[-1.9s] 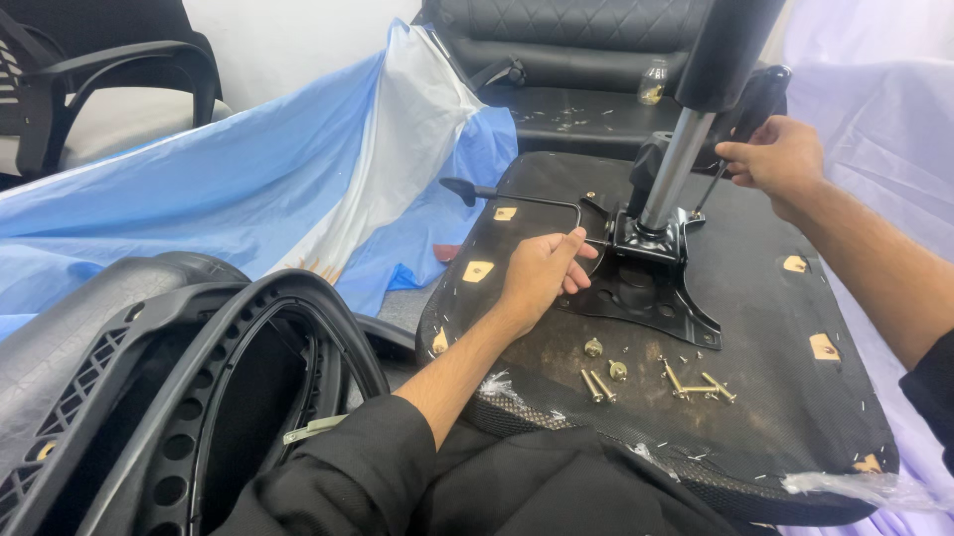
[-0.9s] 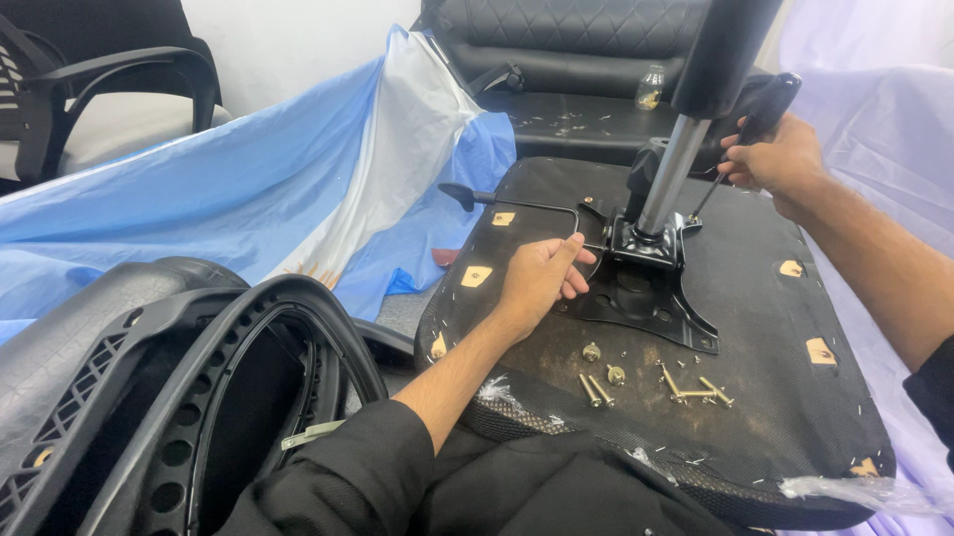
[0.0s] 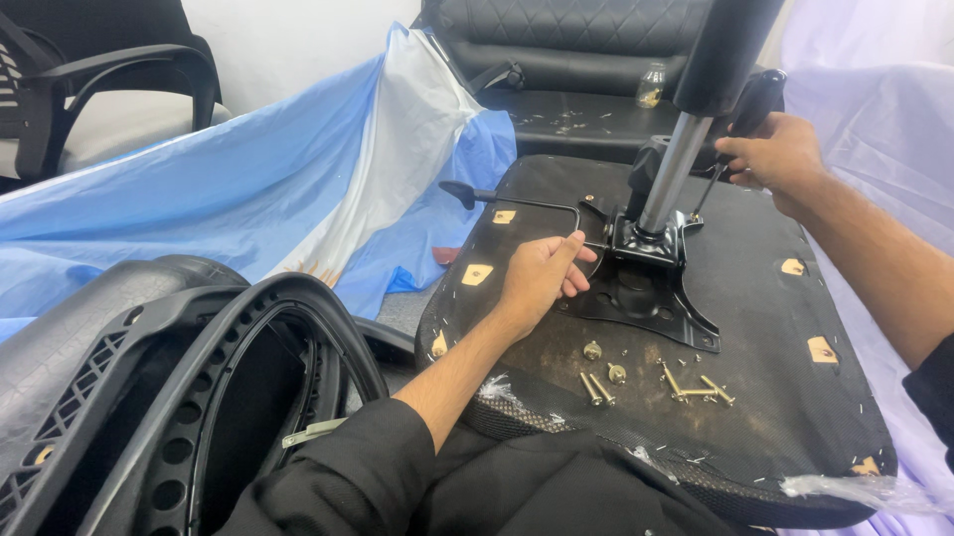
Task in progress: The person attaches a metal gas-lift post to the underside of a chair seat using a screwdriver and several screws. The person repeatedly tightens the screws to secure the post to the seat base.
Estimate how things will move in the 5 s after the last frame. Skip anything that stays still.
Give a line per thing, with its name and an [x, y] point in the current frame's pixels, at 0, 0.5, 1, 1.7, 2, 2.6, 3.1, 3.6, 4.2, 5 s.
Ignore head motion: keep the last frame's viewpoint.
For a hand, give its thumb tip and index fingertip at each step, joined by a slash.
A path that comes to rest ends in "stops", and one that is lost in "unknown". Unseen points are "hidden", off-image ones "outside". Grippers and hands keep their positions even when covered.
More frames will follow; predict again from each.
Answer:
black-handled screwdriver: [742, 134] [746, 131] [749, 131] [745, 129] [741, 133] [749, 134] [745, 132] [747, 128] [688, 96] [623, 107]
left hand: [578, 233]/[593, 260] [578, 233]/[593, 259] [578, 232]/[592, 258] [578, 233]/[591, 259] [578, 233]/[593, 260] [578, 233]/[593, 261] [578, 233]/[591, 259] [577, 231]/[591, 258] [613, 151]/[607, 156] [596, 172]/[594, 175]
right hand: [723, 148]/[736, 143] [737, 147]/[740, 137] [737, 150]/[742, 134] [733, 144]/[737, 132] [726, 146]/[744, 142] [730, 152]/[745, 144] [731, 148]/[736, 134] [738, 143]/[737, 129] [703, 80]/[719, 73] [619, 109]/[632, 96]

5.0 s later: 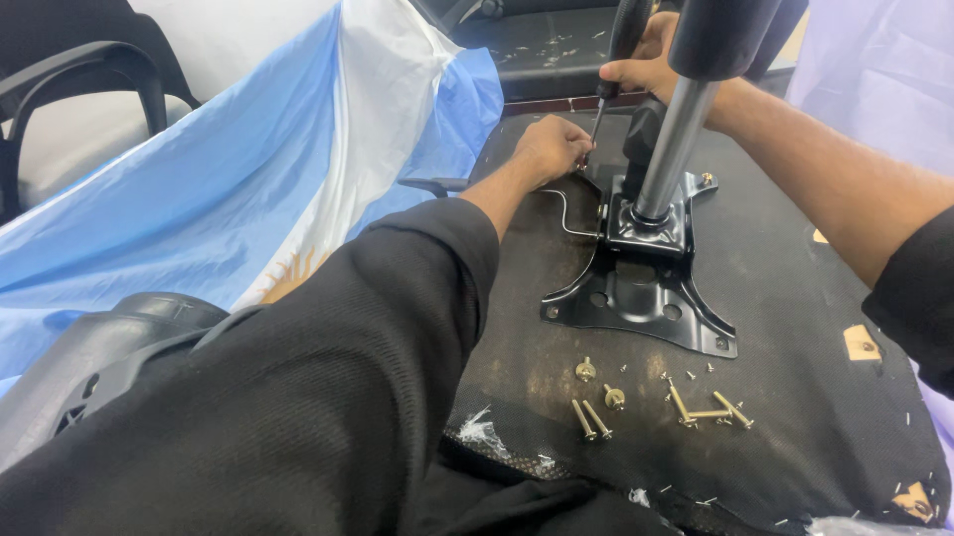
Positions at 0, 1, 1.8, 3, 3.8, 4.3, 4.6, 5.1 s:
black-handled screwdriver: [614, 67] [608, 80] [592, 87] [593, 90] stops
left hand: [589, 146]/[588, 149] [586, 153]/[582, 158] [576, 160]/[575, 164] [579, 167]/[572, 174] [583, 151]/[579, 153] stops
right hand: [608, 71]/[627, 50] [596, 95]/[607, 80] [583, 104]/[592, 86] [585, 99]/[594, 83] [581, 114]/[587, 91] stops

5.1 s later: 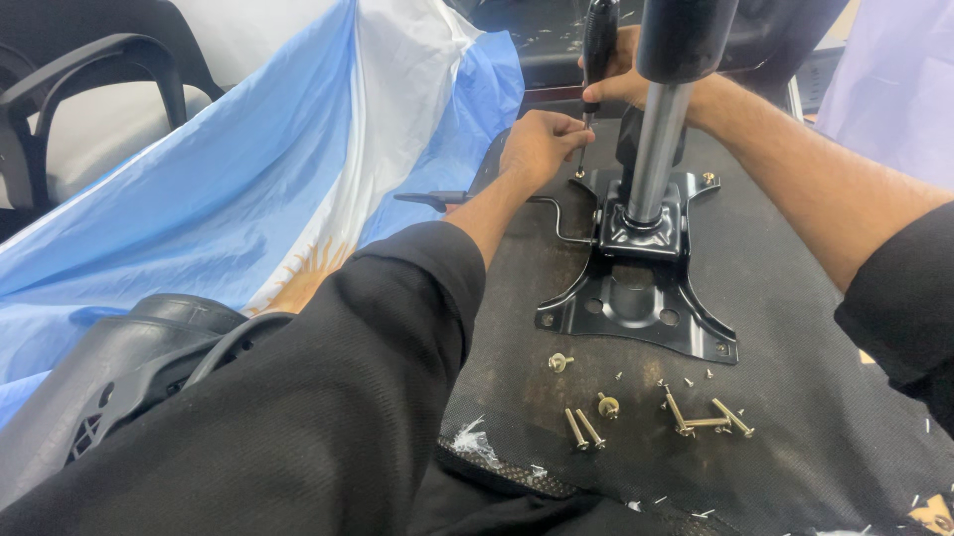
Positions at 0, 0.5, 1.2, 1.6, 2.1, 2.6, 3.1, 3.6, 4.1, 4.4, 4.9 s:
black-handled screwdriver: [595, 77] [598, 74] [592, 77] [665, 66] [761, 53] [760, 46] [758, 43] [777, 30] [810, 181] [721, 244] [724, 255]
left hand: [589, 135]/[585, 136] [590, 140]/[584, 139] [590, 141]/[579, 142] [585, 168]/[584, 155] [591, 169]/[590, 161] [594, 170]/[590, 159] [590, 165]/[589, 159] [595, 148]/[592, 148] [596, 240]/[574, 239] [588, 244]/[573, 251] [590, 258]/[577, 264]
right hand: [587, 99]/[584, 71] [586, 96]/[586, 65] [584, 98]/[579, 73] outside [761, 52]/[780, 41] [757, 45]/[767, 30] [754, 45]/[767, 25] [772, 31]/[795, 15] [746, 184]/[760, 180] [682, 265]/[720, 263] [696, 282]/[719, 276]

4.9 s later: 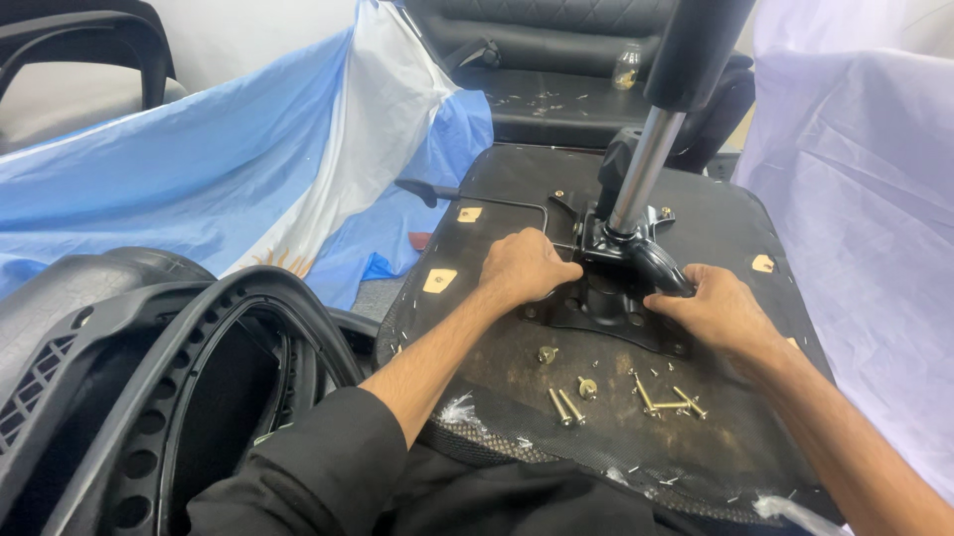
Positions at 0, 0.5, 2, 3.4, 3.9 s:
black-handled screwdriver: [674, 283] [697, 287] [724, 124] [714, 121] [726, 118]
left hand: [570, 273]/[557, 279] [573, 271]/[556, 275] [577, 267]/[571, 241] [639, 140]/[637, 130] [643, 137]/[632, 124]
right hand: [652, 302]/[668, 302] [676, 295]/[686, 300] [716, 125]/[746, 110] [702, 127]/[718, 133] [711, 129]/[722, 115]

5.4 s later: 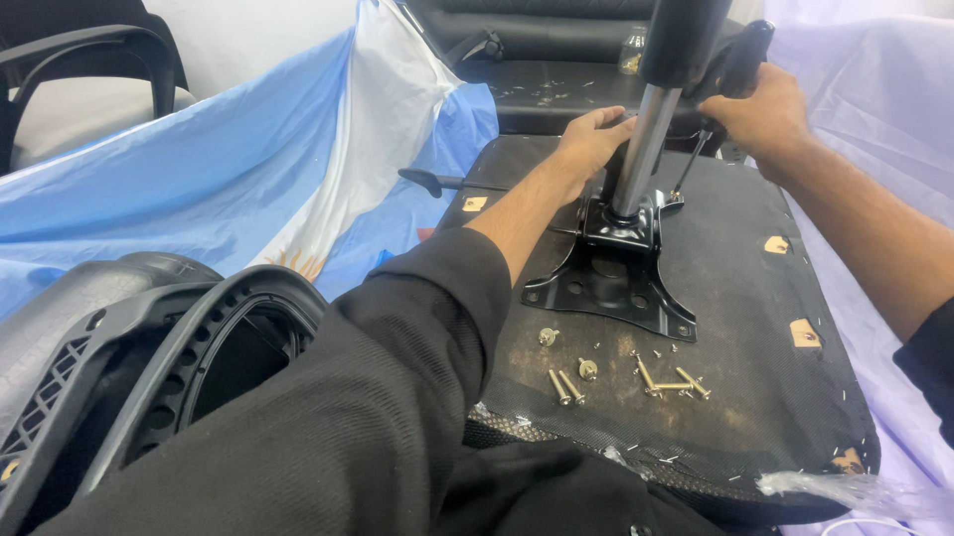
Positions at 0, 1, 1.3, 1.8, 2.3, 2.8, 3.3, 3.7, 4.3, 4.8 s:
left hand: [636, 120]/[620, 112] [567, 180]/[547, 200] stops

